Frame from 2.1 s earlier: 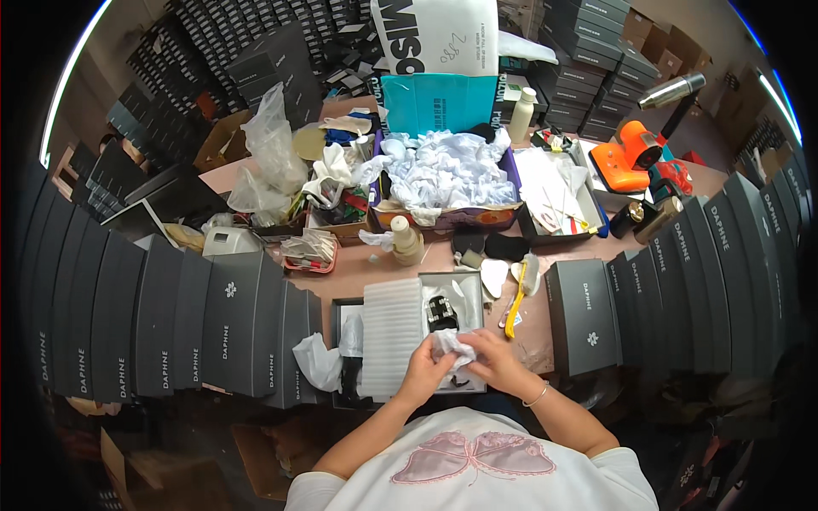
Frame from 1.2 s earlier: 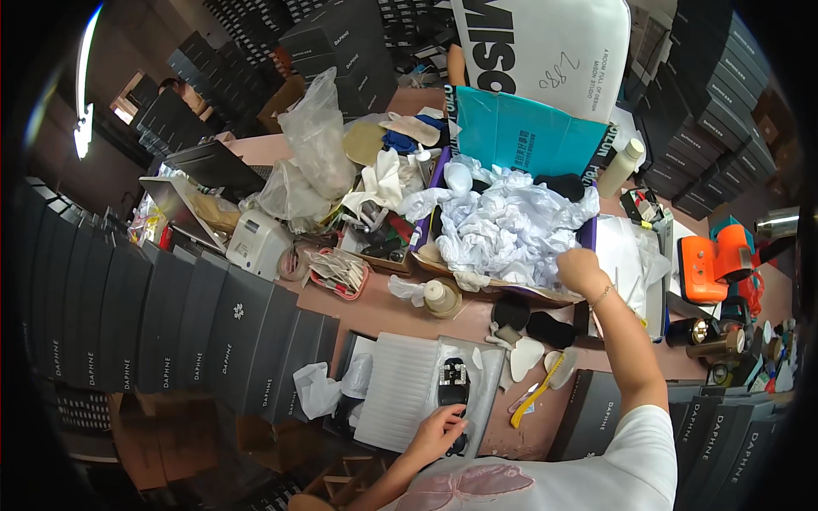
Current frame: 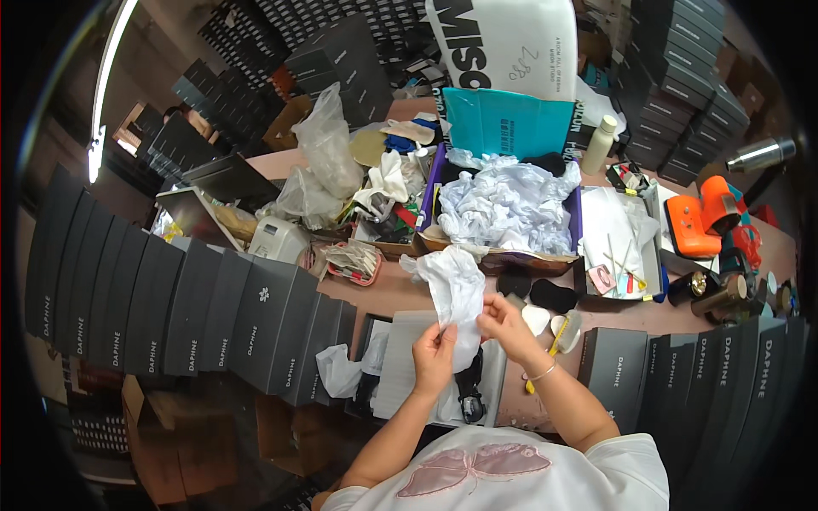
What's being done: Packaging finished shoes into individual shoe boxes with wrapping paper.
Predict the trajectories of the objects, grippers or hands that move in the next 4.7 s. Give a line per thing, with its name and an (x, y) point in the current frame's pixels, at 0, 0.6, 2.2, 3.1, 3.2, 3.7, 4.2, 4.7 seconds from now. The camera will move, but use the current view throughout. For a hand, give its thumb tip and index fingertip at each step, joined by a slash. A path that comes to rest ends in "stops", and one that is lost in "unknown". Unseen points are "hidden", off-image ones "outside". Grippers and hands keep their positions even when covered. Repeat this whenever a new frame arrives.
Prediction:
long white tissue paper sheet: (454, 294) (443, 352) (410, 355) (373, 392) (383, 384) (381, 364) (407, 439) (424, 430)
left hand: (453, 327)/(457, 324) (427, 351)/(436, 356) (393, 358)/(398, 344) (375, 416)/(377, 390) (393, 405)/(402, 390) (376, 401)/(381, 395) (349, 406)/(352, 401) (342, 397)/(341, 388)
right hand: (480, 304)/(473, 310) (467, 349)/(470, 363) (541, 259)/(540, 247) (420, 434)/(413, 429) (403, 445)/(394, 439) (419, 460)/(416, 448) (468, 448)/(475, 438) (525, 447)/(530, 439)

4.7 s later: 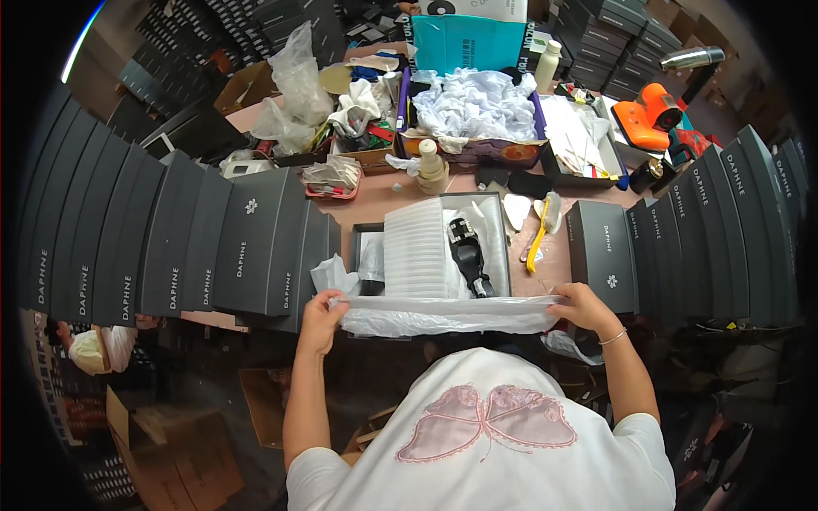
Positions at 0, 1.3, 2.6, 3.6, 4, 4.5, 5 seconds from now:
black slingback shoe with jeweled buckle: (468, 255) (468, 255) (466, 246) (495, 345) (494, 344) (471, 349) (454, 346)
long white tissue paper sheet: (447, 316) (467, 254) (537, 213) (487, 277) (478, 275) (492, 316) (475, 311)
left hand: (349, 305)/(346, 297) (450, 275)/(441, 253) (459, 281)/(449, 252) (505, 341)/(513, 310) (498, 338)/(505, 305) (476, 325)/(485, 297) (450, 307)/(470, 294)
right hand: (551, 312)/(553, 305) (502, 274)/(507, 278) (558, 240)/(553, 229) (551, 323)/(539, 303) (554, 319)/(542, 303) (515, 305)/(506, 296) (488, 356)/(494, 330)

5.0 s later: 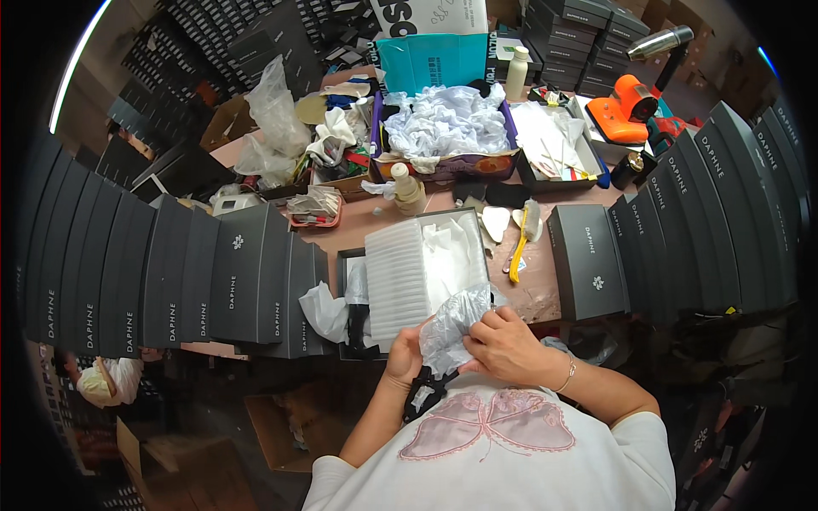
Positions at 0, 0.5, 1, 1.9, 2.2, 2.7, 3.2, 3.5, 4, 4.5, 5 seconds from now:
black slingback shoe with jeweled buckle: (437, 362) (431, 351) (397, 309) (459, 313) (465, 320) (459, 319) (453, 320) (457, 314) (461, 307) (391, 293) (387, 286)
long white tissue paper sheet: (452, 327) (457, 321) (428, 269) (452, 274) (456, 276) (446, 273) (447, 274) (441, 270) (434, 268) (370, 261) (379, 251)
left hand: (428, 325)/(449, 311) (448, 333)/(447, 301) (397, 297)/(385, 260) (438, 289)/(440, 275) (455, 300)/(441, 264) (448, 302)/(432, 266) (450, 297)/(437, 264) (449, 294)/(434, 262) (450, 296)/(406, 265) (370, 260)/(382, 243) (376, 258)/(400, 240)
right hand: (467, 370)/(472, 344) (493, 307)/(492, 295) (465, 263)/(469, 263) (445, 322)/(442, 313) (473, 336)/(465, 310) (464, 318)/(456, 294) (461, 305)/(464, 255) (457, 289)/(460, 257) (457, 283)/(454, 258) (429, 352)/(416, 311) (386, 345)/(399, 291)

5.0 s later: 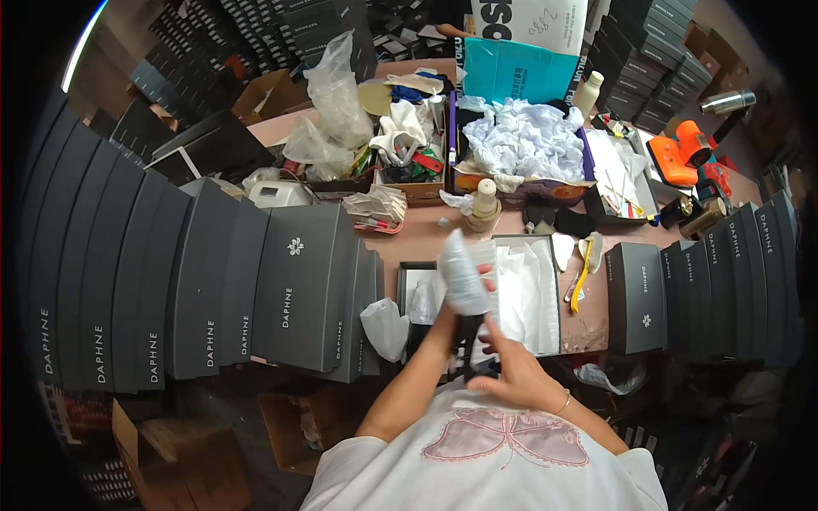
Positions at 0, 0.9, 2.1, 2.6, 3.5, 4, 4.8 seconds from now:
black slingback shoe with jeweled buckle: (468, 313) (551, 294) stops
black slingback shoe with jeweled buckle: (418, 330) (432, 355) (475, 320) (471, 330) (429, 336) (456, 332) (469, 334)
long white tissue paper sheet: (463, 275) (533, 265) stops
white tissue paper wrapper: (423, 301) (425, 319) (478, 270) (470, 281) (415, 295) (446, 286) (459, 291)
left hand: (465, 284)/(487, 266) (440, 360)/(435, 339) (453, 319)/(433, 269) (444, 304)/(462, 299) (400, 311)/(421, 310) (425, 308)/(447, 309) (453, 301)/(464, 301)
right hand: (476, 381)/(490, 324) (438, 315)/(434, 270) (486, 312)/(476, 300) (480, 331)/(487, 307) (534, 279)/(533, 274) (505, 276)/(499, 266) (475, 312)/(475, 306)

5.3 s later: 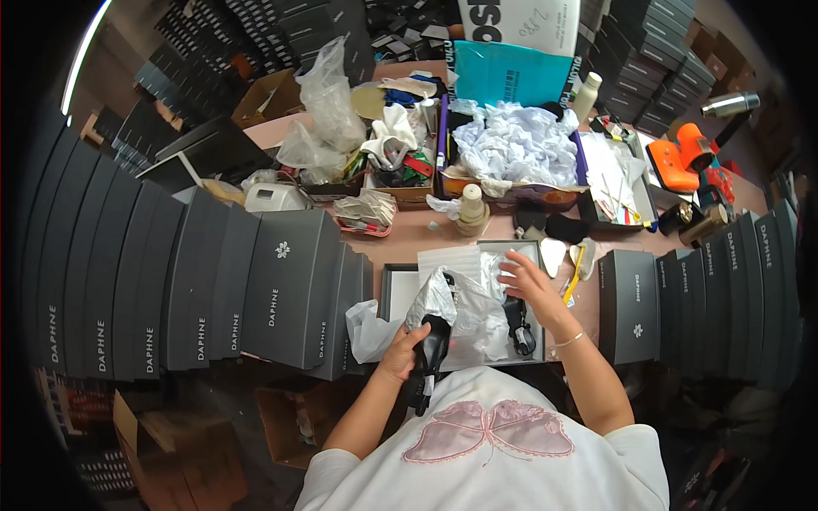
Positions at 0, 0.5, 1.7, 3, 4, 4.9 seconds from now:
black slingback shoe with jeweled buckle: (432, 339) (439, 358) (441, 367) (457, 337) (435, 339) (453, 359)
white tissue paper wrapper: (450, 307) (473, 336) (489, 339) (451, 290) (420, 291) (428, 317)
left hand: (425, 325)/(437, 312) (434, 361)/(445, 329) (439, 374)/(449, 336) (453, 311)/(448, 280) (428, 315)/(421, 280) (441, 336)/(422, 296)
right hand: (507, 279)/(504, 261) (505, 348)/(503, 344) (519, 320)/(518, 314) (469, 342)/(457, 319) (443, 332)/(439, 316) (453, 332)/(442, 294)

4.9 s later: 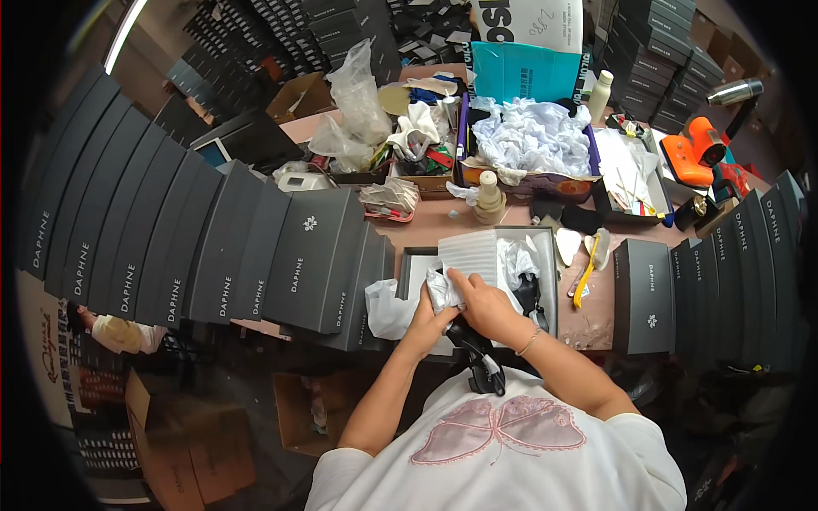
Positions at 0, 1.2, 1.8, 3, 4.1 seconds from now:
black slingback shoe with jeweled buckle: (525, 289) (525, 288) (500, 289) (539, 295) (509, 264)
black slingback shoe with jeweled buckle: (465, 332) (593, 302) (546, 286) (580, 305) (593, 282)
long white tissue paper sheet: (519, 261) (516, 260) (494, 258) (536, 267) (506, 241)
white tissue paper wrapper: (444, 290) (597, 271) (547, 249) (583, 268) (596, 255)
left hand: (455, 308)/(439, 272) (520, 300)/(517, 303) (497, 315)/(486, 297) (537, 314)/(554, 318) (497, 312)/(492, 294)
right hand: (467, 305)/(457, 267) (590, 326)/(602, 308) (541, 320)/(568, 287) (564, 317)/(552, 321) (515, 332)/(530, 278)

